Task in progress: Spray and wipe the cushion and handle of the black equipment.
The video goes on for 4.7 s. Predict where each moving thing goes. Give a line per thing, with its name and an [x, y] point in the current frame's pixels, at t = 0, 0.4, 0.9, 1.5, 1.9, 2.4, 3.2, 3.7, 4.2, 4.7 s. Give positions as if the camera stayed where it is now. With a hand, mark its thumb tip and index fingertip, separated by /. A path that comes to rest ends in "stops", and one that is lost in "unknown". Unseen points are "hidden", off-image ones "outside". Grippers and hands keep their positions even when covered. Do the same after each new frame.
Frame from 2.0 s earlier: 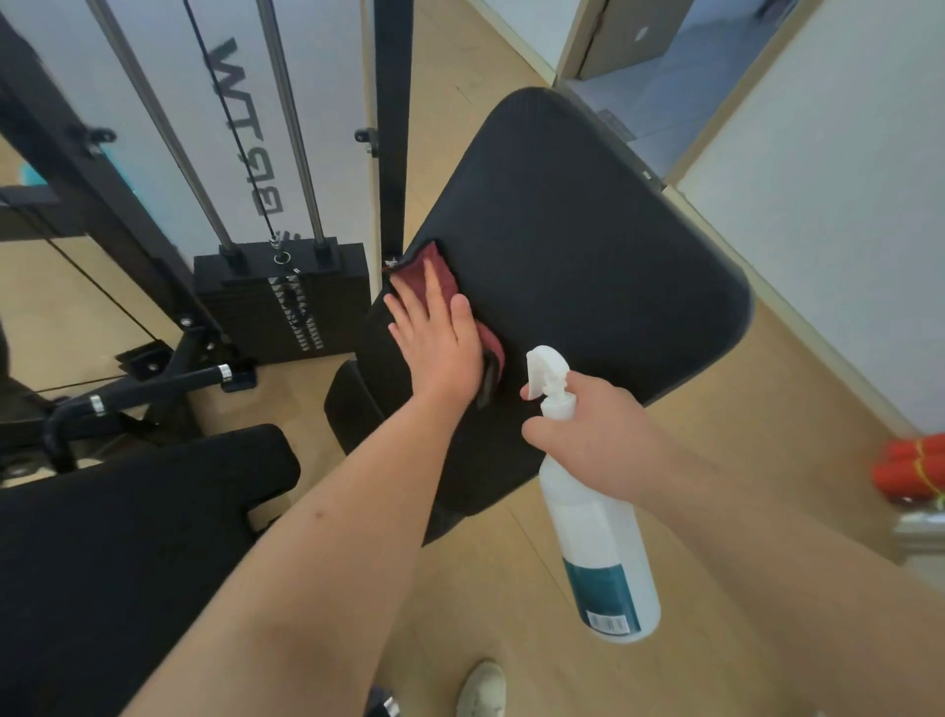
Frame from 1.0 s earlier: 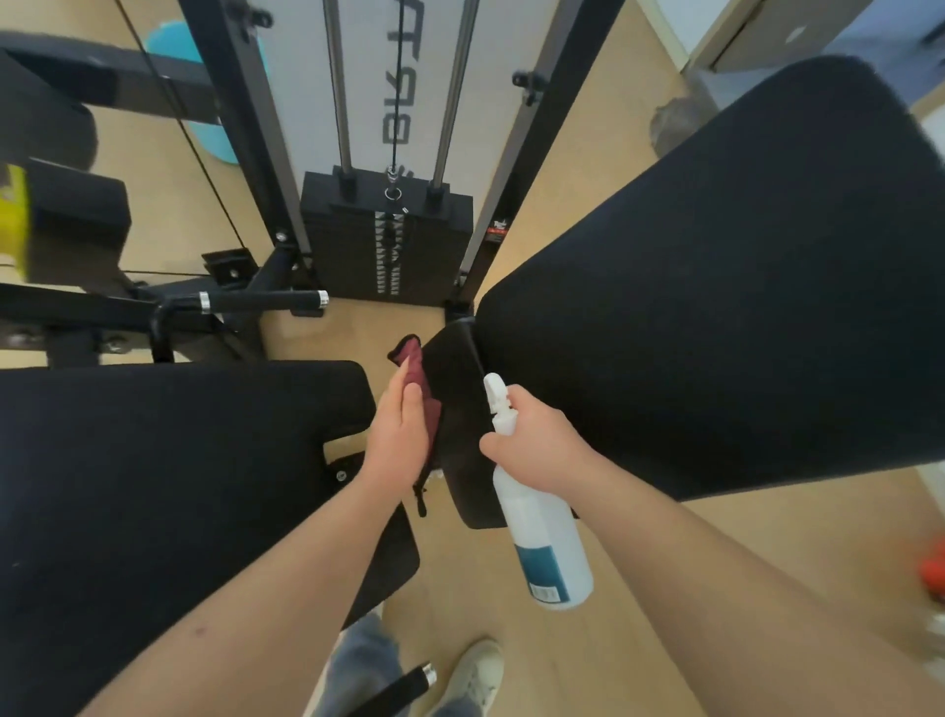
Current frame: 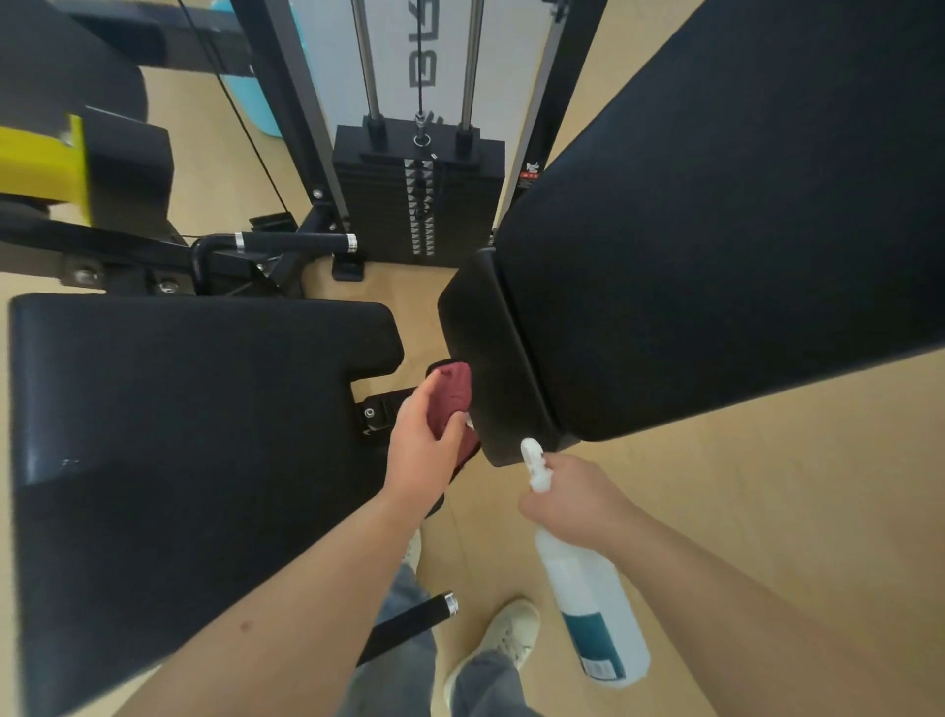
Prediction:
white spray bottle with teal label: [582, 574] [535, 511] [509, 429] [540, 529] [558, 568] [539, 513] [527, 351] [560, 317] [535, 279] [531, 278]
dark red cleaning cloth: [452, 402] [420, 389] [406, 330] [429, 364] [442, 392] [431, 380] [480, 270] [463, 243] [455, 273] [481, 253]
left hand: [457, 411]/[437, 366] [425, 400]/[404, 361] [407, 338]/[387, 301] [431, 375]/[409, 332] [446, 405]/[424, 362] [423, 388]/[416, 352] [524, 319]/[484, 262] [505, 280]/[489, 247] [462, 297]/[460, 269] [512, 305]/[495, 251]
right hand: [529, 490]/[535, 488] [492, 444]/[498, 421] [477, 363]/[487, 357] [507, 452]/[511, 455] [517, 493]/[523, 485] [510, 426]/[518, 424] [495, 279]/[511, 262] [510, 244]/[522, 227] [492, 240]/[474, 208] [481, 229]/[466, 212]

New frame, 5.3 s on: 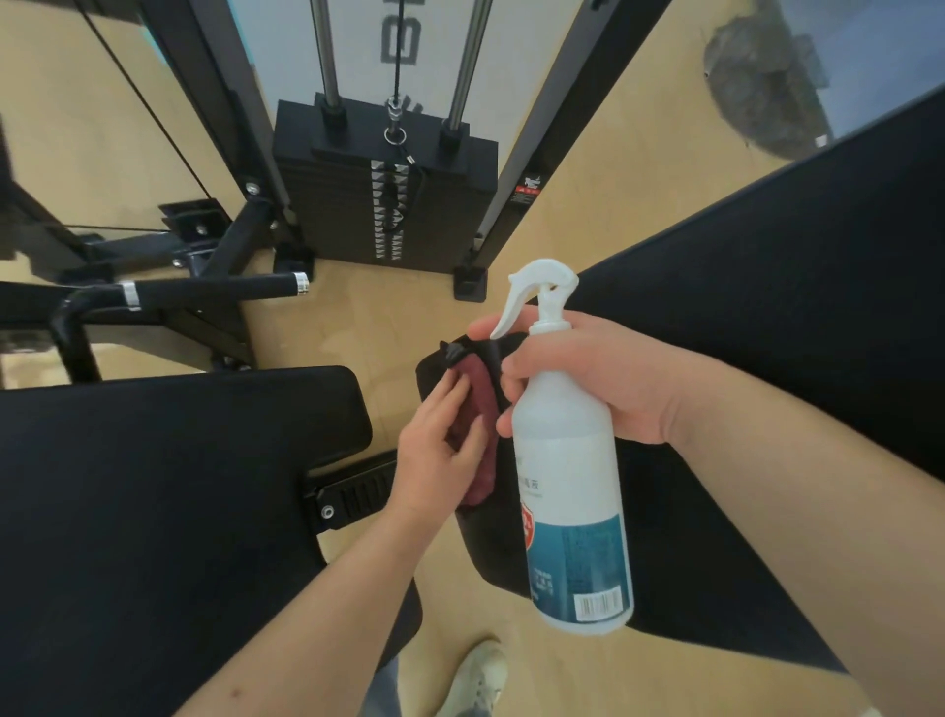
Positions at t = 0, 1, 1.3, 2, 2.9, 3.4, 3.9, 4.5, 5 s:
white spray bottle with teal label: [567, 466] [616, 410] [642, 446] [549, 510] [555, 628] [476, 607] [485, 630] [497, 649] outside
dark red cleaning cloth: [477, 418] [441, 384] [448, 446] [462, 401] [456, 426] [453, 438] [454, 402] [470, 391] [515, 471]
left hand: [483, 418]/[464, 367] [466, 420]/[449, 375] [458, 478]/[435, 413] [464, 412]/[441, 373] unknown
right hand: [504, 379]/[471, 340] [513, 363]/[490, 347] [516, 389]/[520, 365] [511, 422]/[528, 401] [516, 534]/[529, 505] [465, 532]/[471, 514] [483, 564]/[496, 543] [493, 583]/[512, 566] [564, 681]/[579, 677]

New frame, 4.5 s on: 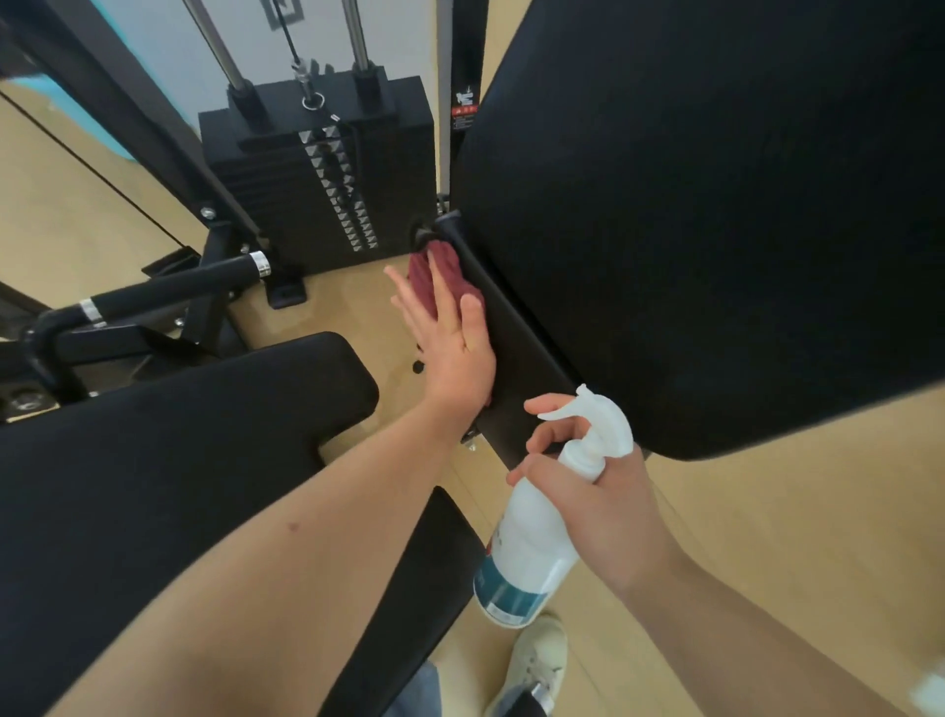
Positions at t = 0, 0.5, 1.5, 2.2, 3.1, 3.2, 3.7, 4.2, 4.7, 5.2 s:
white spray bottle with teal label: [540, 520] [666, 616] [750, 649] [789, 684] [718, 666] [711, 660] [667, 650] [643, 641] [613, 616] [602, 603]
dark red cleaning cloth: [440, 284] [514, 346] [550, 473] [592, 476] [603, 461] [591, 452] [571, 462] [524, 484] [525, 437] [503, 404]
left hand: [470, 291]/[426, 251] [543, 353]/[498, 310] [518, 442]/[491, 435] [588, 457]/[581, 447] [618, 500]/[582, 406] [610, 498]/[580, 404] [581, 493]/[532, 406] [501, 478]/[484, 429] [532, 454]/[533, 456] [507, 428]/[469, 355]
right hand: [520, 460]/[525, 422] [637, 543]/[647, 523] [725, 573]/[740, 539] [760, 601]/[785, 562] [684, 594]/[695, 546] [679, 589]/[693, 544] [640, 584]/[640, 540] [616, 578]/[619, 541] [590, 553]/[588, 504] [576, 538]/[580, 495]

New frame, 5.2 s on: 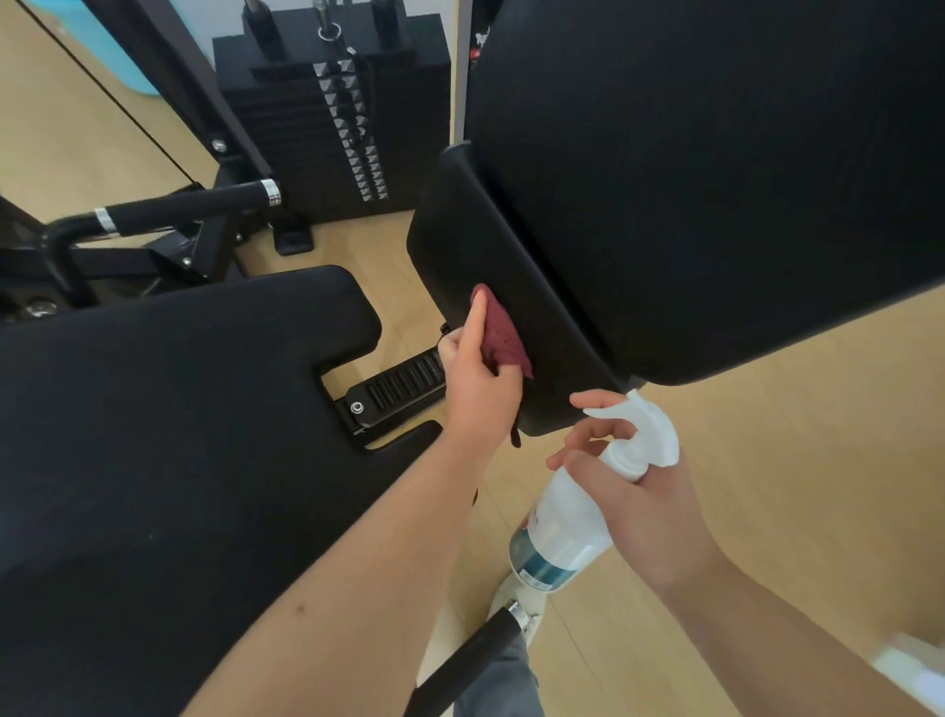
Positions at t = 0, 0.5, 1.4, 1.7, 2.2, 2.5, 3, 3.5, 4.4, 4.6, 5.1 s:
white spray bottle with teal label: [579, 506] [597, 521] [582, 463] [568, 483] [565, 435] [575, 424] [624, 482] [615, 494] [570, 435] [576, 433] [584, 438]
dark red cleaning cloth: [502, 337] [499, 335] [467, 286] [508, 383] [497, 370] [488, 344] [508, 353] [522, 409] [463, 316] [492, 366] [471, 342]
left hand: [504, 361]/[472, 287] [507, 335]/[515, 321] [477, 276]/[447, 249] [570, 383]/[514, 329] [520, 362]/[480, 323] [504, 321]/[461, 297] [509, 345]/[480, 301] [541, 403]/[499, 370] [474, 312]/[438, 287] [510, 354]/[467, 322] [487, 355]/[456, 334]
right hand: [560, 452]/[567, 407] [581, 471]/[583, 427] [569, 424]/[576, 370] [530, 423]/[514, 389] [525, 365]/[523, 324] [525, 354]/[520, 324] [588, 431]/[583, 391] [578, 439]/[563, 390] [539, 376]/[532, 318] [545, 377]/[533, 316] [559, 384]/[549, 325]

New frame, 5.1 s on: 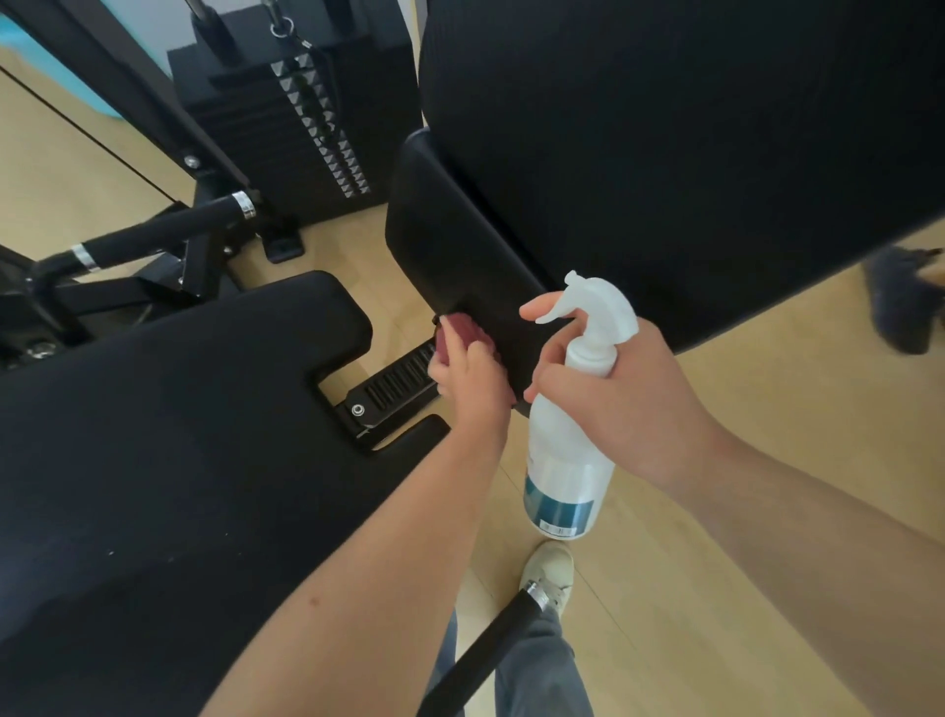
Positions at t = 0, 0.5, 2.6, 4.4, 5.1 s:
white spray bottle with teal label: [571, 426] [570, 421] [629, 464] [572, 424] [860, 622]
dark red cleaning cloth: [461, 334] [482, 343] [524, 317] [457, 356] [571, 402]
left hand: [478, 346]/[445, 327] [516, 321]/[488, 320] [542, 347]/[542, 273] [498, 383]/[456, 346] [564, 375]/[583, 357]
right hand: [541, 373]/[523, 315] [537, 367]/[520, 310] [576, 392]/[569, 369] [533, 369]/[510, 312] [742, 477]/[716, 394]

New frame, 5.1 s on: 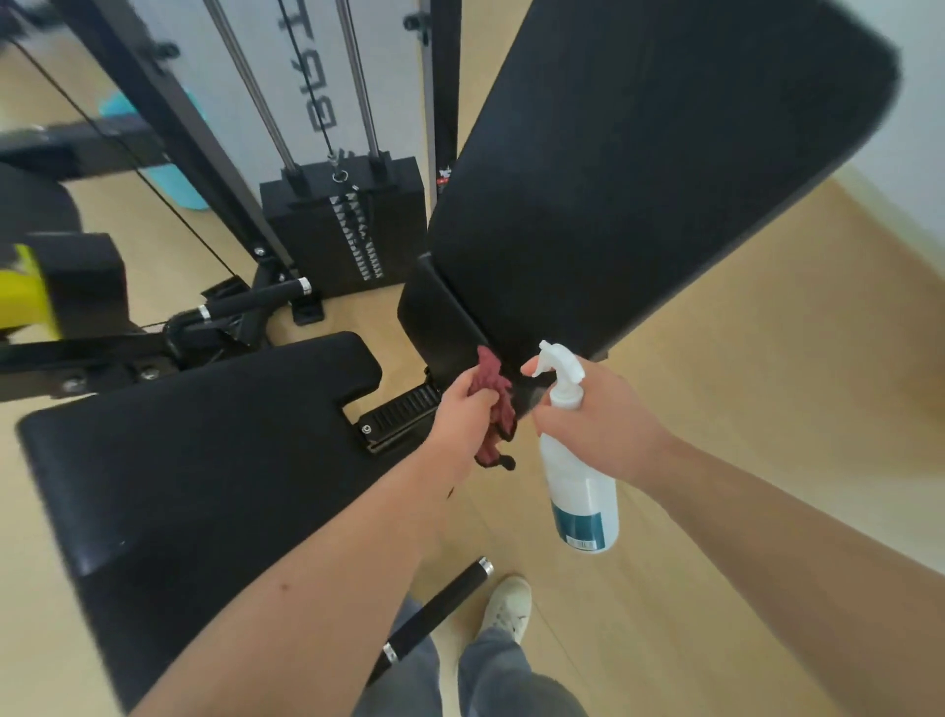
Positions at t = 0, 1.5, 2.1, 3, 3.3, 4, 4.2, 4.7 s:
white spray bottle with teal label: [576, 461] [327, 305] [324, 307] [341, 298] [340, 300] [340, 287] stops
dark red cleaning cloth: [495, 402] [220, 312] [163, 305] [247, 296] [251, 298] [272, 291] [265, 299] [259, 292]
left hand: [491, 387]/[502, 379] [222, 314]/[200, 296] [188, 310]/[135, 298] [221, 297]/[206, 280] [250, 302]/[228, 302] [256, 299]/[241, 284] [277, 305]/[261, 286] [245, 293]/[230, 301]
right hand: [540, 410]/[527, 376] [266, 287]/[249, 272] [273, 307]/[268, 296] [298, 290]/[297, 287] [298, 294]/[296, 291] [308, 274]/[310, 269] [308, 277]/[305, 272] [306, 279]/[302, 269]

